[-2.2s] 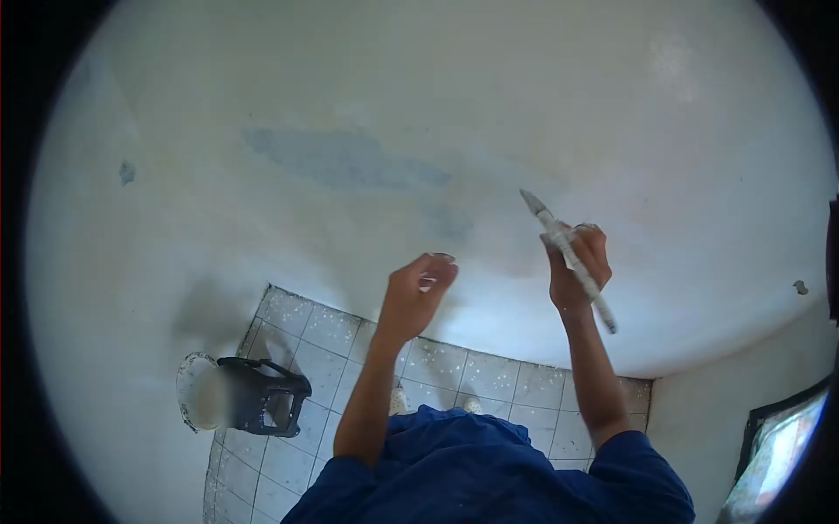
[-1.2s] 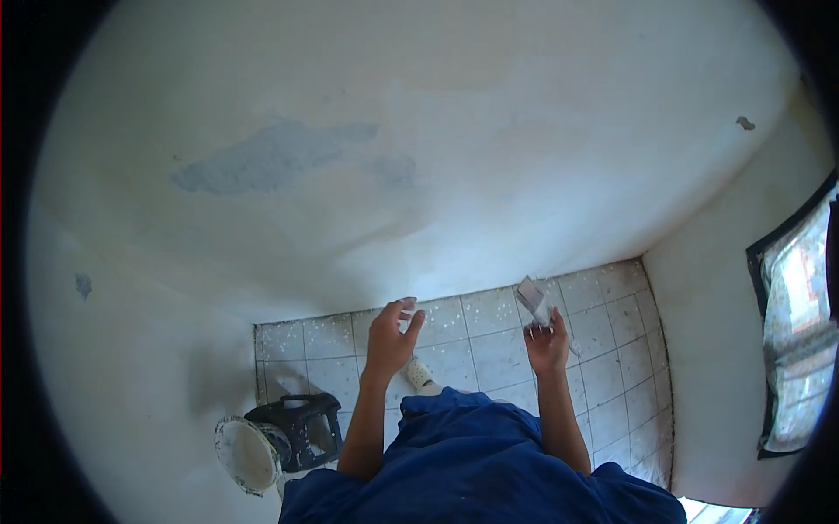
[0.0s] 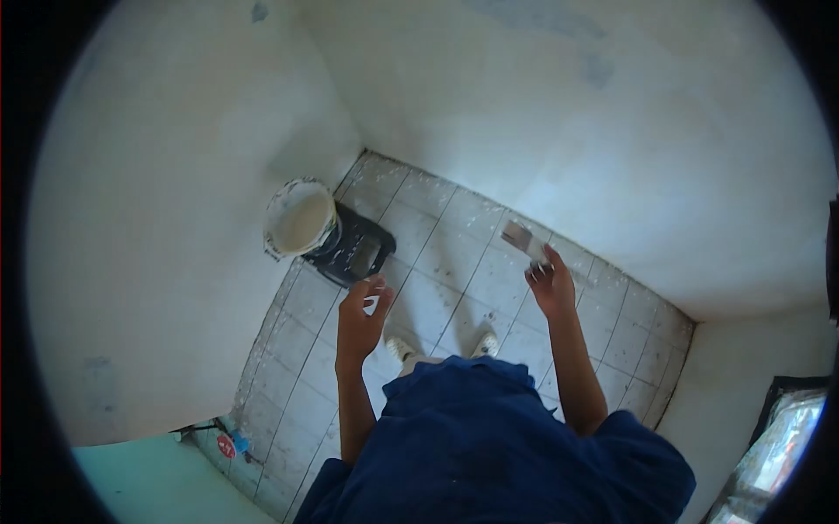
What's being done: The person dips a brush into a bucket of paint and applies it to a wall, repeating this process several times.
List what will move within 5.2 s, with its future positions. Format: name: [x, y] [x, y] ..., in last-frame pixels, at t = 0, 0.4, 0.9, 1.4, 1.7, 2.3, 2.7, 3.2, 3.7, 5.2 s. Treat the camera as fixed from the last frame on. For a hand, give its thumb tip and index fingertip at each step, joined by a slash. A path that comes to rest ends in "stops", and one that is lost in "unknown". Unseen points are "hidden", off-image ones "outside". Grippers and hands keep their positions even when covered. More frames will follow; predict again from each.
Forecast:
paint-stained flat paintbrush: [540, 252] [384, 268] [329, 212] [302, 215] [306, 222] [300, 227] [316, 229] [298, 212] [382, 173] [666, 190]
left hand: [388, 290]/[383, 278] [285, 316]/[283, 307] [272, 286]/[273, 284] [285, 249]/[277, 248] [287, 251]/[279, 247] [287, 257]/[282, 251] [290, 262]/[285, 252] [289, 263]/[289, 253] [331, 252]/[337, 249] [590, 110]/[591, 108]
right hand: [549, 250]/[545, 250] [387, 260]/[388, 265] [322, 209]/[331, 205] [300, 220]/[300, 212] [304, 227]/[304, 218] [298, 231]/[300, 224] [310, 231]/[315, 226] [295, 206]/[304, 206] [382, 172]/[393, 167] [672, 191]/[672, 197]

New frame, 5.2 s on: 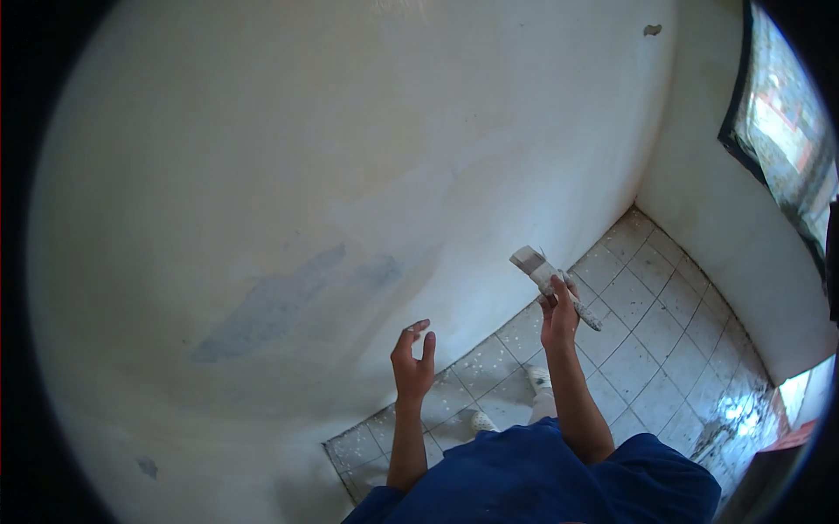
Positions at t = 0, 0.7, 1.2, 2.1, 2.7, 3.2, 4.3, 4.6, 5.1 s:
paint-stained flat paintbrush: [549, 282] [526, 136] [528, 105] [506, 255] [501, 264] [490, 236] [440, 193] [458, 256] [469, 291]
left hand: [431, 334]/[427, 325] [457, 264]/[449, 258] [460, 270]/[455, 264] [444, 292]/[438, 285] [439, 294]/[434, 289] [436, 298]/[431, 293] [419, 309]/[415, 304] [406, 324]/[402, 317] [402, 324]/[398, 317]
right hand: [557, 280]/[558, 273] [526, 130]/[528, 128] [527, 99]/[528, 99] [502, 246]/[509, 246] [495, 254]/[501, 254] [485, 232]/[492, 228] [442, 187]/[445, 181] [456, 249]/[464, 247] [458, 277]/[464, 276]

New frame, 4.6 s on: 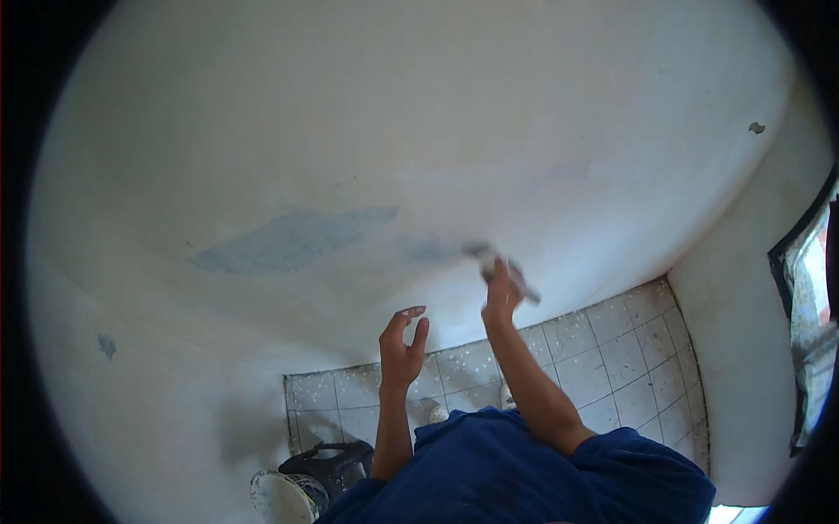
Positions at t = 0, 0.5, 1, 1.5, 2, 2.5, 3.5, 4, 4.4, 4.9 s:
paint-stained flat paintbrush: [498, 267] [492, 303] [476, 305] [454, 260] [442, 190] [442, 207] [498, 340] [552, 408] [554, 449] [470, 486]
right hand: [499, 261]/[507, 261] [488, 285]/[493, 286] [476, 292]/[482, 291] [451, 255]/[460, 248] [431, 193]/[445, 175] [436, 210]/[443, 199] [494, 340]/[496, 329] [554, 403]/[561, 393] [557, 451]/[566, 433] [465, 491]/[474, 470]

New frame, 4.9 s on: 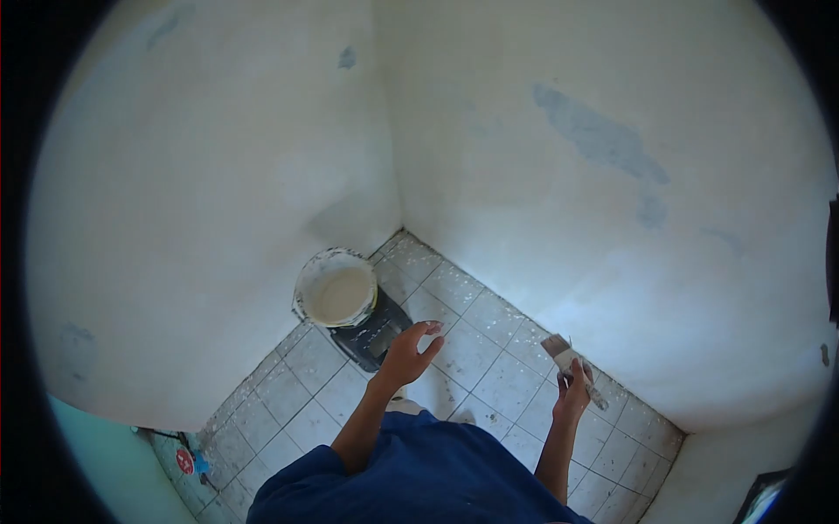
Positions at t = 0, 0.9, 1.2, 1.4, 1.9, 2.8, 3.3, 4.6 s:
paint-stained flat paintbrush: [573, 367] [350, 277] [346, 298] [345, 303] [346, 300] [367, 298] [405, 257] [702, 276]
left hand: [441, 340]/[438, 328] [335, 330]/[318, 320] [337, 329]/[323, 322] [337, 328]/[323, 322] [337, 328]/[324, 321] [339, 333]/[325, 322] [344, 335]/[334, 318] [587, 268]/[587, 258]
right hand: [576, 363]/[581, 360] [344, 283]/[346, 276] [346, 304]/[342, 295] [342, 309]/[341, 303] [343, 306]/[344, 298] [360, 297]/[366, 294] [408, 254]/[411, 253] [708, 272]/[706, 276]

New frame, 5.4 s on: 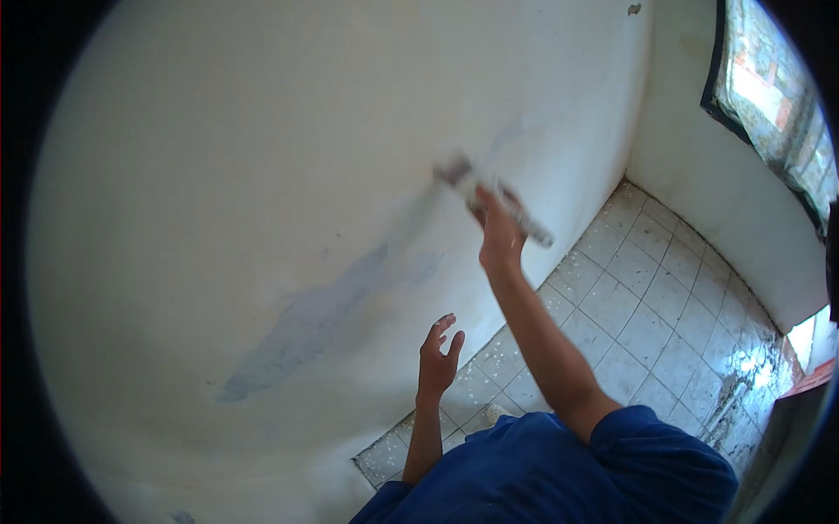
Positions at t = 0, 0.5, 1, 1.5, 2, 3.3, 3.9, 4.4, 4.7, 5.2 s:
paint-stained flat paintbrush: [486, 196] [482, 157] [464, 171] [452, 231] [460, 274] [506, 216] [526, 190] [530, 255] [563, 104] [577, 87]
left hand: [462, 334]/[452, 317] [463, 339]/[449, 329] [458, 346]/[440, 338] unknown
right hand: [485, 189]/[489, 182] [481, 151]/[486, 138] [466, 169]/[464, 160] [444, 219]/[444, 209] [453, 269]/[459, 260] [500, 207]/[504, 202] [523, 177]/[523, 176] [520, 239]/[522, 238] [563, 94]/[559, 87] [579, 80]/[573, 75]

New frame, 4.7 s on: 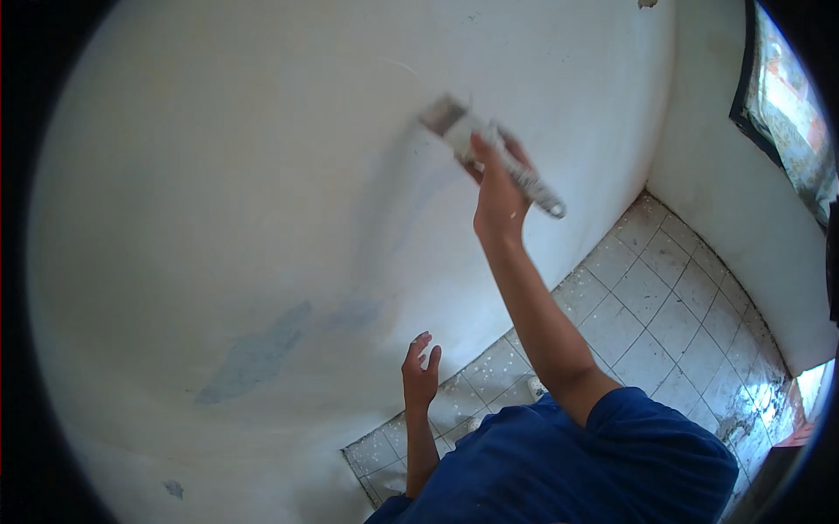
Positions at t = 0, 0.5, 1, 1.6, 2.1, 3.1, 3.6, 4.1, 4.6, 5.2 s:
paint-stained flat paintbrush: [485, 149] [507, 124] [515, 179] [512, 185] [500, 265] [468, 265] [426, 234] [402, 214] [451, 213] [478, 183]
right hand: [477, 140]/[489, 123] [503, 115]/[508, 103] [508, 166]/[512, 164] [506, 174]/[510, 168] [491, 256]/[498, 253] [460, 262]/[472, 251] [426, 240]/[436, 224] [395, 208]/[409, 187] [441, 198]/[447, 192] [468, 169]/[474, 160]

